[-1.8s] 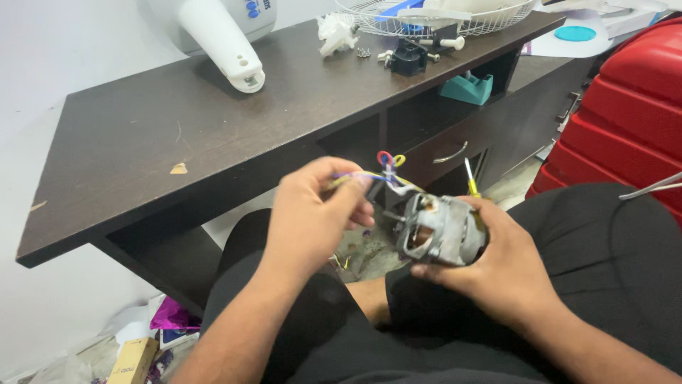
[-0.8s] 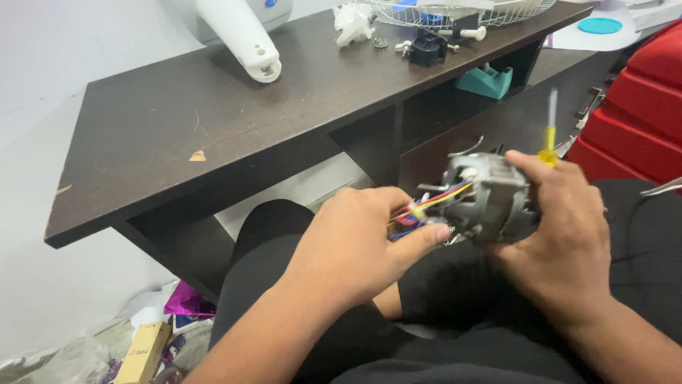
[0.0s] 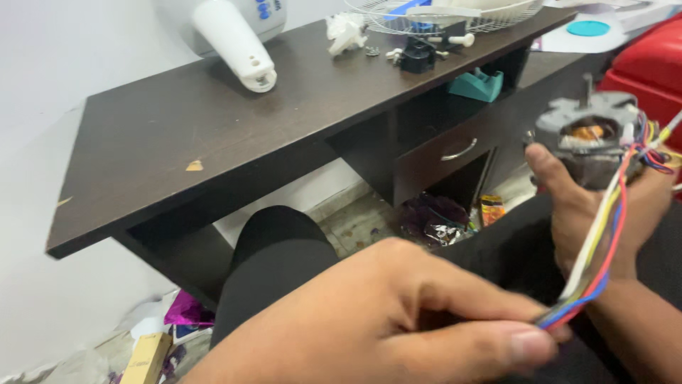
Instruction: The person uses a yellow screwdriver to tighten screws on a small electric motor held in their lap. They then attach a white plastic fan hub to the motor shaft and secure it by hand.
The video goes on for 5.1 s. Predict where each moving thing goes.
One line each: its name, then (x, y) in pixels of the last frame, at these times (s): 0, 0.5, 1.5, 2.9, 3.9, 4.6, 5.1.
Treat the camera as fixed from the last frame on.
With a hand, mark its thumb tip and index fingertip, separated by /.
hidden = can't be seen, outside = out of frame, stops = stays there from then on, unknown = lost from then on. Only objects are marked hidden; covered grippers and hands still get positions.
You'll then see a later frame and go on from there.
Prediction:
small grey electric motor with coloured wires: (589, 137) (499, 126) (398, 188) (438, 181) (383, 182) (385, 198) (383, 191)
yellow screwdriver: (663, 135) (555, 128) (452, 160) hidden (469, 176) (369, 72) (359, 87)
left hand: (503, 355)/(523, 350) (414, 156)/(440, 211) (375, 171)/(406, 175) (429, 208)/(433, 193) (371, 170)/(395, 170) (353, 168)/(400, 174) (356, 163)/(393, 168)
right hand: (532, 158)/(589, 141) (458, 160)/(514, 133) (437, 208)/(423, 165) (473, 152)/(410, 184) (457, 194)/(458, 157) (374, 75)/(382, 65) (414, 94)/(411, 100)

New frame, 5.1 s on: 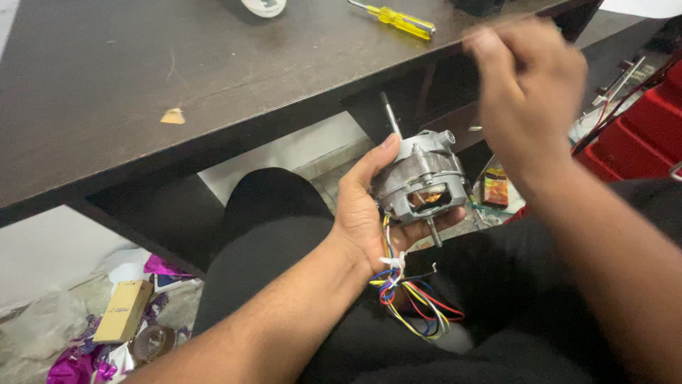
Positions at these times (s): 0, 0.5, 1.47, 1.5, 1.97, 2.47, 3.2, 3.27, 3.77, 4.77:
small grey electric motor with coloured wires: (420, 178) (422, 185) (401, 176) (400, 176) (399, 174) (391, 171) (402, 180) (405, 181) (417, 189) (427, 204)
white plastic fan hub bracket: outside outside outside outside outside outside hidden hidden hidden (551, 195)
left hand: (390, 137)/(434, 147) (391, 146)/(435, 156) (357, 137)/(421, 153) (356, 136)/(421, 152) (346, 138)/(426, 148) (335, 134)/(413, 140) (364, 139)/(427, 146) (366, 140)/(426, 147) (385, 151)/(440, 155) (423, 173)/(445, 172)
right hand: (488, 44)/(478, 53) (433, 132)/(415, 167) (421, 248)/(407, 251) (420, 248)/(405, 249) (436, 183)/(449, 196) outside outside outside outside (542, 184)/(543, 148)

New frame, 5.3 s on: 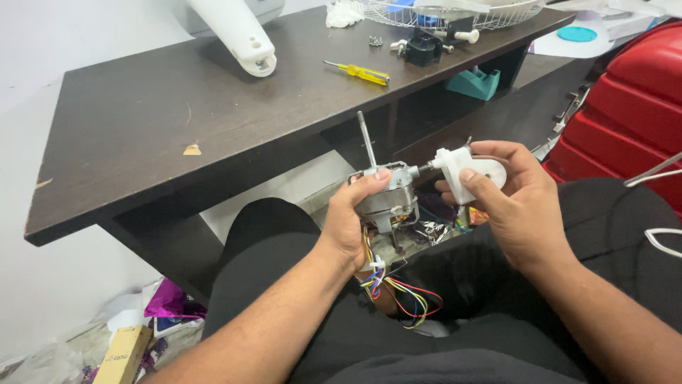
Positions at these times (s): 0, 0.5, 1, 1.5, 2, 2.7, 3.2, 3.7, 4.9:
white plastic fan hub bracket: (467, 174) (461, 174) (454, 179) (461, 159) (450, 175) (469, 169) (457, 161) (451, 162) (465, 202)
left hand: (382, 171)/(399, 175) (377, 173)/(390, 173) (378, 176)/(388, 174) (385, 182)/(397, 184) (378, 175)/(395, 180) (392, 186)/(400, 186) (381, 175)/(399, 183) (387, 180)/(398, 185) (399, 194)/(389, 187)
right hand: (466, 173)/(468, 149) (461, 176)/(468, 154) (482, 179)/(460, 158) (479, 169)/(472, 179) (468, 177)/(467, 163) (483, 177)/(477, 186) (470, 175)/(462, 174) (471, 175)/(463, 186) (468, 183)/(460, 195)

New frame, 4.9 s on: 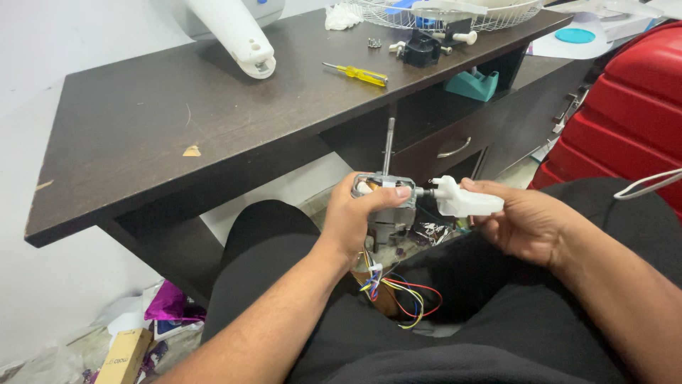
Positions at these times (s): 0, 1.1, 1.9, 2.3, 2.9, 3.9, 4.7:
white plastic fan hub bracket: (465, 201) (451, 183) (444, 182) (455, 219) (452, 164) (438, 216) (457, 251)
left hand: (400, 191)/(390, 185) (410, 198)/(388, 178) (378, 174)/(392, 179) (397, 194)/(387, 182) (386, 179)/(393, 185) (407, 199)/(385, 192) (403, 229)/(396, 197)
right hand: (468, 182)/(460, 193) (475, 191)/(467, 202) (459, 184)/(459, 165) (462, 195)/(450, 202) (471, 184)/(458, 192) (424, 220)/(432, 200) (435, 226)/(419, 240)

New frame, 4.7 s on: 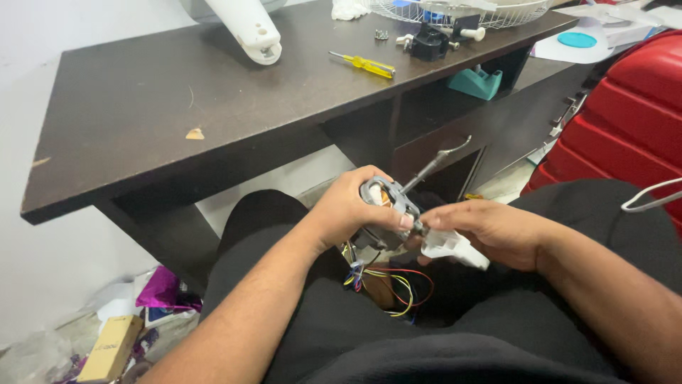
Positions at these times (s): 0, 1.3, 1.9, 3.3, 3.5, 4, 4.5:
small grey electric motor with coloured wires: (386, 210) (400, 212) (389, 200) (396, 206) stops
white plastic fan hub bracket: (453, 247) (433, 249) (435, 214) (445, 260) (437, 249) (454, 254) (456, 254)
left hand: (402, 224)/(395, 192) (417, 244)/(403, 191) (411, 219)/(391, 182) stops
right hand: (433, 222)/(415, 236) (430, 236)/(415, 241) (424, 224)/(425, 215) (433, 230)/(425, 228) (425, 230)/(431, 217) (432, 225)/(423, 224) (436, 224)/(425, 225)

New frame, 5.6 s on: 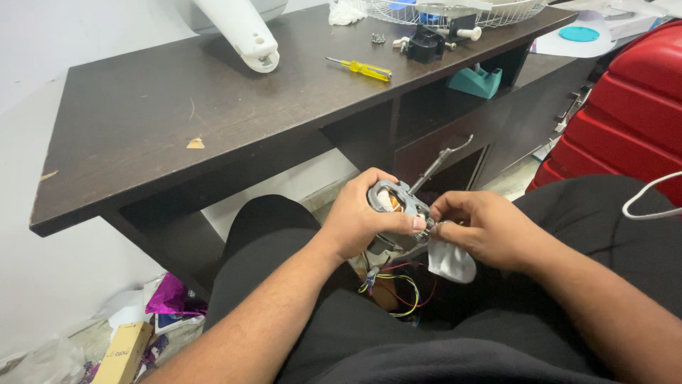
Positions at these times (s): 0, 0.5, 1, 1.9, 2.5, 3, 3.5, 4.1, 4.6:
white plastic fan hub bracket: (451, 258) (454, 257) (450, 256) (464, 253) (464, 253) (465, 252) (461, 258) (456, 257) (459, 246)

